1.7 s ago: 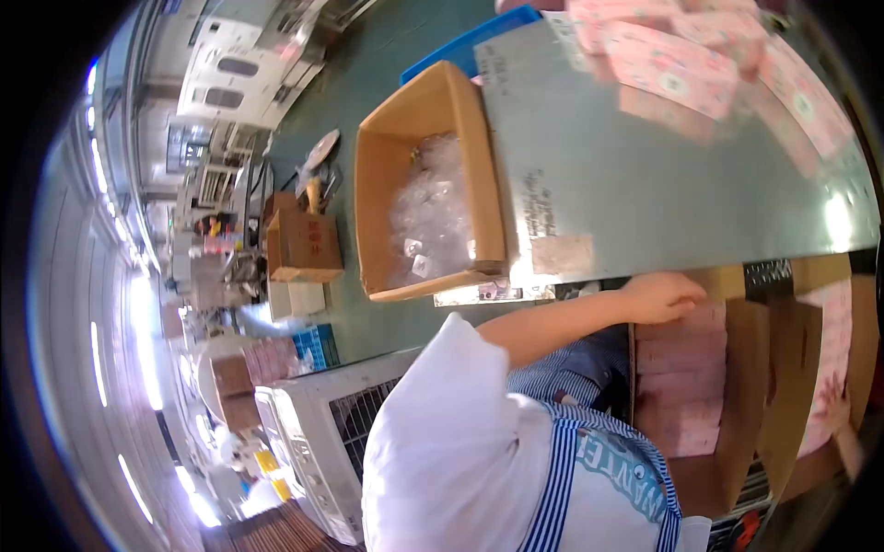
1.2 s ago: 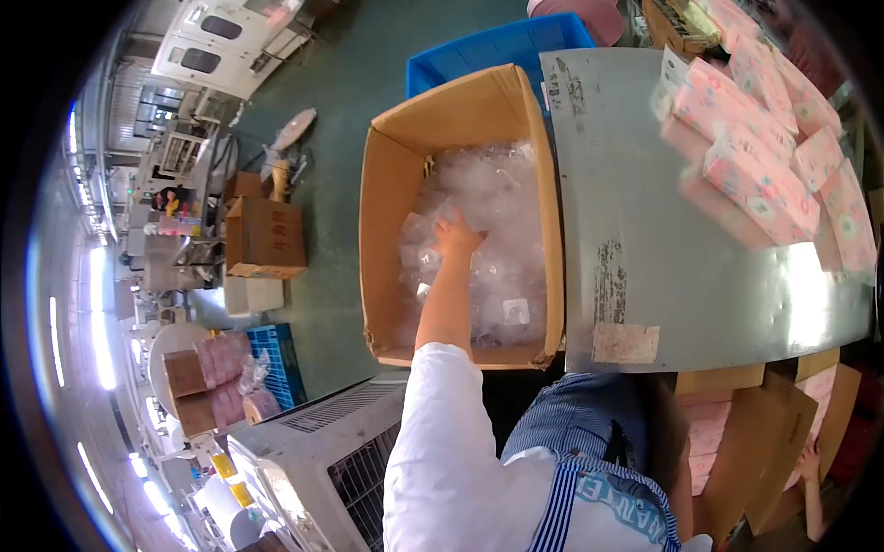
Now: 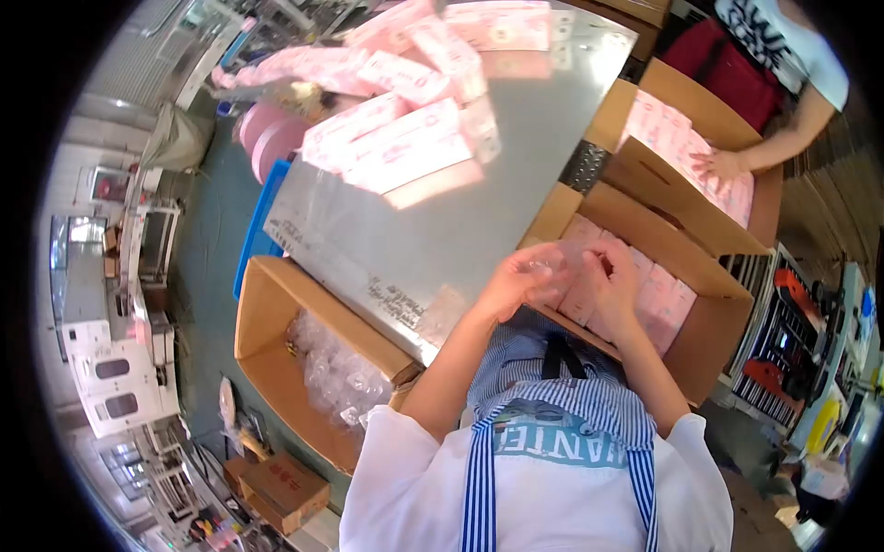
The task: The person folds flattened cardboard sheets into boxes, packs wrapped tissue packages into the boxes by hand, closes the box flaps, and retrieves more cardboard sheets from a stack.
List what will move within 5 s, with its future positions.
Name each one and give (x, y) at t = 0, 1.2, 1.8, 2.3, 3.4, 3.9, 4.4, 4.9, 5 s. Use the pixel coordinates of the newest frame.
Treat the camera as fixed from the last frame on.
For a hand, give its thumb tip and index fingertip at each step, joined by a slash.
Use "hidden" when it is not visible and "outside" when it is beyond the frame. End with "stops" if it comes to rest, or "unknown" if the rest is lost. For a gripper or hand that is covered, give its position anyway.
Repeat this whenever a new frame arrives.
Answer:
two pink tissue packs: (407, 131) (407, 131) (449, 151) (457, 177) (582, 271) stops
three pink tissue packs: hidden hidden hidden hidden (393, 113) (360, 127) (346, 207) (400, 186) (403, 187)
left hand: (550, 273)/(555, 246) (578, 274)/(572, 254) (441, 210)/(463, 179) (438, 219)/(414, 194) (477, 227)/(475, 197) (356, 204)/(334, 167) (339, 228)/(297, 230) (335, 208)/(356, 217) (341, 209)/(361, 214)
right hand: (584, 260)/(581, 252) (622, 328)/(623, 330) (502, 153)/(506, 103) (498, 174)/(498, 149) (613, 285)/(618, 276) (413, 114)/(391, 84) (373, 114)/(365, 99) (424, 129)/(422, 135) (431, 128)/(429, 135)

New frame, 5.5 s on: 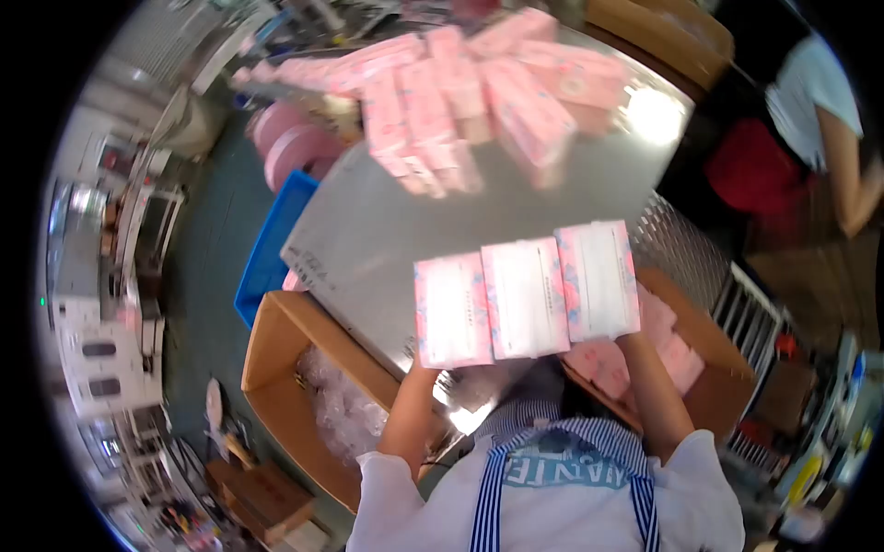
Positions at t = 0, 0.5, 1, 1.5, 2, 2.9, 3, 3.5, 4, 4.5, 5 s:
brown cardboard box: (670, 359) (670, 359) (670, 359) (695, 369) (725, 378) (717, 374) (721, 375) (779, 376) (805, 393) (807, 408) (807, 408)
three pink tissue packs: (525, 297) (685, 401) (678, 389) (719, 381) (719, 381) hidden hidden hidden hidden hidden hidden
left hand: (464, 302)/(480, 277) (667, 353)/(669, 359) (657, 385)/(659, 371) (631, 339)/(627, 323) (723, 372)/(722, 340) (672, 346)/(656, 336) (680, 349)/(663, 340) (757, 356)/(743, 351) (786, 376)/(771, 368) (781, 387)/(771, 384) (598, 364)/(598, 361)
right hand: (632, 267)/(620, 255) (737, 429)/(725, 417) (695, 423)/(705, 414) (761, 416)/(765, 409) (714, 453)/(723, 423) (734, 388)/(751, 381) (749, 392)/(764, 392) (800, 379)/(807, 383) (774, 411)/(785, 404) (781, 425)/(790, 421) (779, 464)/(784, 460)

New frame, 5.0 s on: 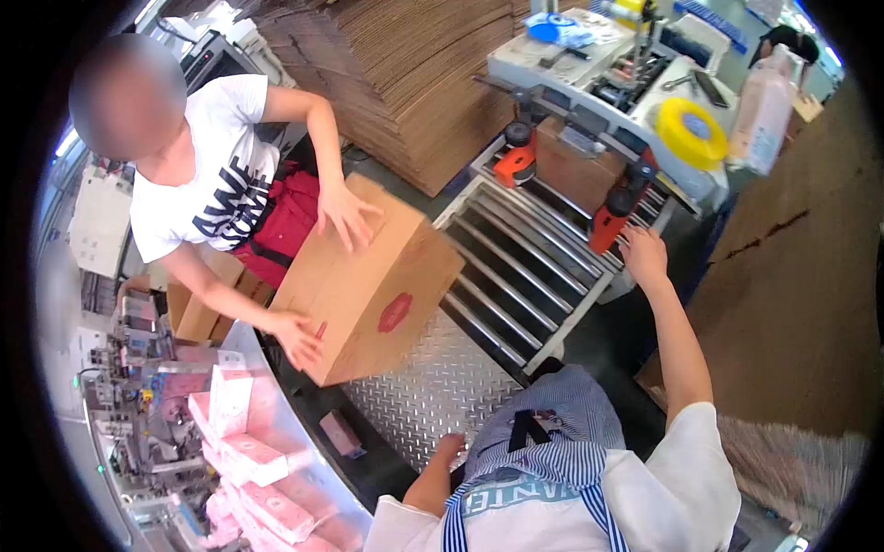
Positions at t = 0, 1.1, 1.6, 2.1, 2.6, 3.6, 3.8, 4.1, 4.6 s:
brown cardboard box: hidden hidden (659, 515) (430, 460) (423, 452) (430, 433) (432, 445) (428, 442) (449, 410)
left hand: (464, 441)/(464, 437) (526, 421)/(524, 420) (481, 503)/(429, 502) (383, 495)/(380, 489) (348, 472)/(343, 471) (411, 482)/(402, 460) (424, 474)/(420, 464) (370, 473)/(341, 464) (360, 466)/(378, 447)

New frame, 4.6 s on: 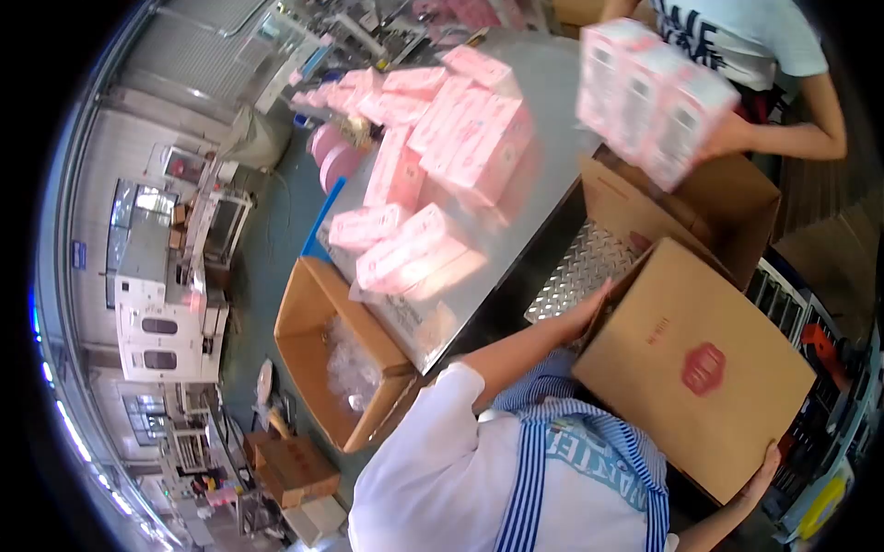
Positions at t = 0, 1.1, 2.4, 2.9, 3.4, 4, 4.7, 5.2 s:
brown cardboard box: (691, 366) (644, 356) (625, 322) stops
two pink tissue packs: (410, 251) (410, 251) (410, 254) (577, 290) (581, 298) (575, 307) stops
three pink tissue packs: hidden hidden hidden (418, 166) (416, 179) (394, 188) (399, 211) (408, 208)
left hand: (612, 277)/(625, 286) (537, 292)/(535, 280) (392, 232)/(405, 243) (559, 302)/(566, 274) (447, 215)/(446, 177) (387, 249)/(355, 245) (377, 242)/(387, 248) (367, 244)/(387, 247)
right hand: (769, 430)/(757, 417) (723, 430)/(731, 426) (432, 258)/(459, 241) (594, 310)/(602, 303) (593, 321)/(600, 306) (420, 185)/(422, 147) (421, 169)/(420, 135) (455, 158)/(458, 165)

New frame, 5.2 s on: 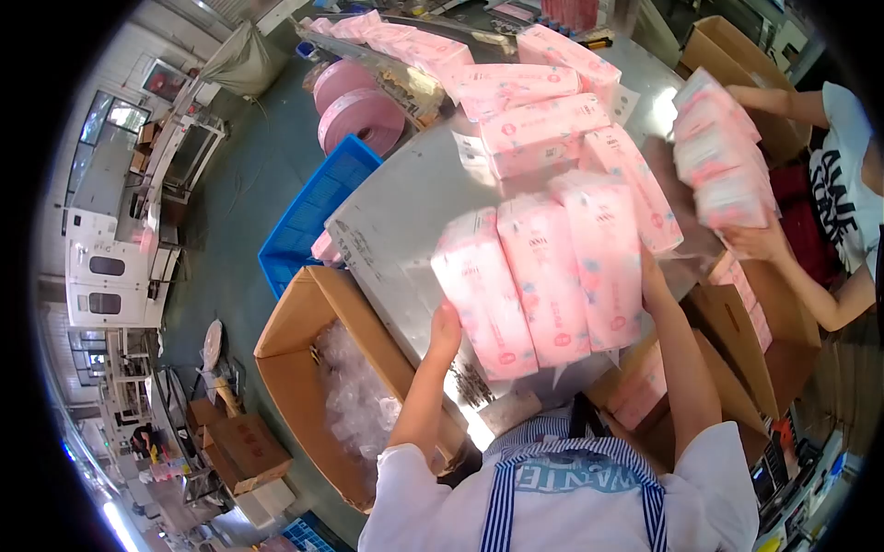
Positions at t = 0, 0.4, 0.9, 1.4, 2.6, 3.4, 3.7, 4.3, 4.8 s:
clear plastic hooks: hidden hidden hidden hidden (418, 438) (590, 440) (679, 444) (680, 432) hidden
three pink tissue packs: (543, 280) (625, 360) (718, 447) (690, 426) (682, 424) stops
left hand: (449, 300)/(464, 298) (524, 341)/(547, 330) (696, 399)/(689, 407) (651, 409)/(649, 398) (428, 449)/(416, 430) (578, 443)/(594, 412) (668, 442)/(685, 422) (683, 433)/(679, 436) (658, 412)/(656, 404)
right hand: (632, 241)/(614, 236) (707, 360)/(690, 336) (747, 462)/(748, 450) (702, 405)/(706, 393) (615, 404)/(609, 400) (609, 446)/(607, 422) (700, 448)/(711, 432) (709, 424)/(706, 415) (664, 433)/(662, 428)

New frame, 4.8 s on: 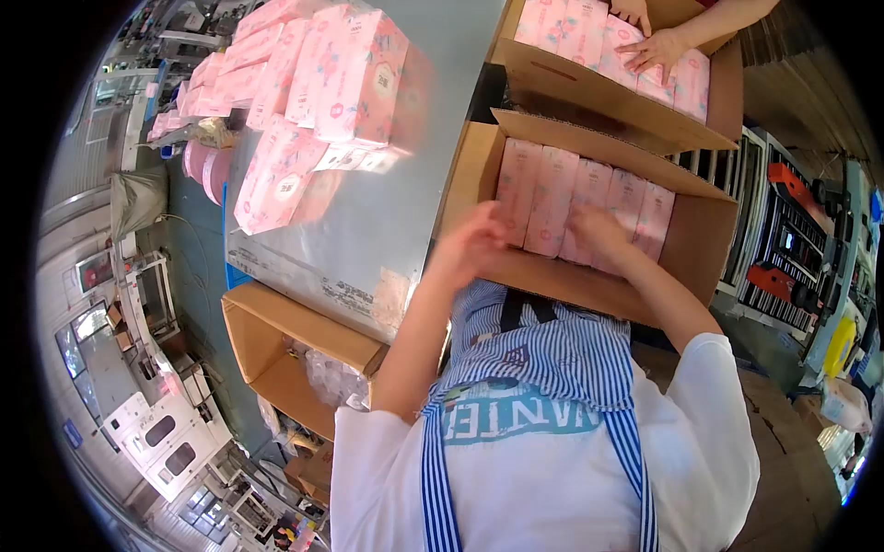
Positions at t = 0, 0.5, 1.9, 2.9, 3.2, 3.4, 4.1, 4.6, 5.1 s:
three pink tissue packs: (345, 76) (345, 76) (395, 108) (556, 215) (556, 212) (555, 208) (459, 208) stops
two pink tissue packs: hidden hidden hidden (353, 47) (353, 47) (353, 47) (382, 56) (366, 103) (360, 124)
left hand: (478, 217)/(488, 209) (339, 380)/(348, 380) (310, 104)/(325, 104) (518, 188)/(503, 171) (542, 216)/(554, 183) (514, 227)/(520, 215) (293, 194)/(283, 183) (329, 143)/(316, 107) (327, 189)/(306, 154)
right hand: (573, 237)/(569, 232) (615, 266)/(614, 264) (454, 55)/(444, 59) (634, 203)/(608, 202) (605, 207)/(604, 211) (589, 230)/(593, 237) (433, 28)/outside (394, 69)/(389, 18) (365, 117)/(386, 88)

